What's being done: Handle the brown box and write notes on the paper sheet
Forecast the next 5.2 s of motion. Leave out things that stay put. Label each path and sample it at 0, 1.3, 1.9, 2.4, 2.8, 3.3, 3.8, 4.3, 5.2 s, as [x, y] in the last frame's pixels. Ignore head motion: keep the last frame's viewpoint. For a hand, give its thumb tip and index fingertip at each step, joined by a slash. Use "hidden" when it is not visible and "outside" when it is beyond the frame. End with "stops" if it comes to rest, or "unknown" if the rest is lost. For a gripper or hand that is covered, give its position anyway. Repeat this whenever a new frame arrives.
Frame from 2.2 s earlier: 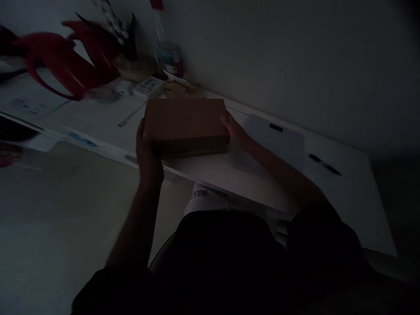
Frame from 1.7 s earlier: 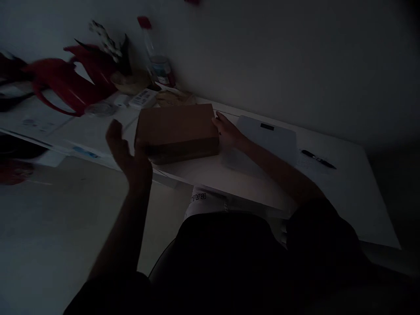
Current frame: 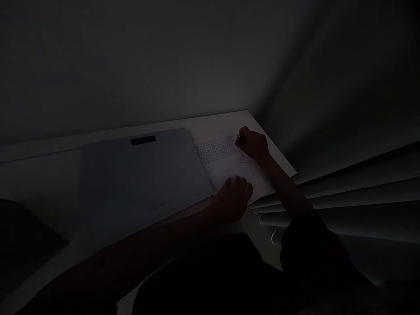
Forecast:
black pen: [240, 139] [257, 147] [258, 146] [257, 145] [258, 145] [257, 145] [259, 143] [229, 141] [218, 144]
right hand: [238, 136]/[241, 136] [233, 146]/[240, 152] [233, 145]/[241, 152] [234, 145]/[240, 152] [234, 144]/[241, 152] [236, 144]/[242, 151] [236, 143]/[242, 150] [233, 137]/[232, 132] [230, 131]/[225, 135]

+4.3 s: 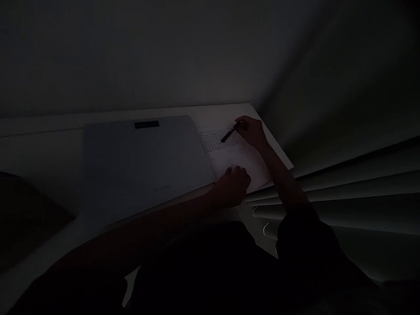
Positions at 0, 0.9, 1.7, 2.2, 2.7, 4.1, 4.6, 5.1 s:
brown cardboard box: [26, 217] [26, 217] [26, 217] [26, 217] hidden outside [47, 161] [132, 153]
black pen: [232, 131] [221, 134] [225, 132] stops
left hand: [244, 186]/[244, 180] [246, 187]/[245, 178] [122, 249]/[121, 228] unknown
right hand: [236, 128]/[235, 123] [233, 122]/[227, 126] [166, 132]/[150, 127] outside outside outside/[15, 134] [143, 140]/[143, 117] [193, 142]/[186, 123]

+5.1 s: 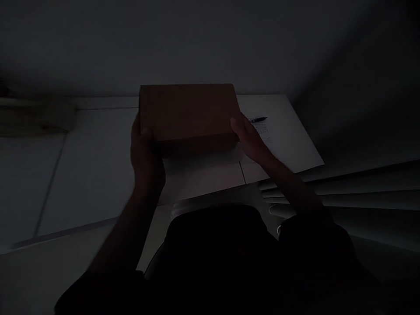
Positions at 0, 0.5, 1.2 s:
left hand: [149, 128]/[147, 108] [151, 127]/[151, 109] [148, 127]/[129, 107]
right hand: [233, 116]/[226, 104] [232, 116]/[225, 107] [241, 113]/[233, 106]

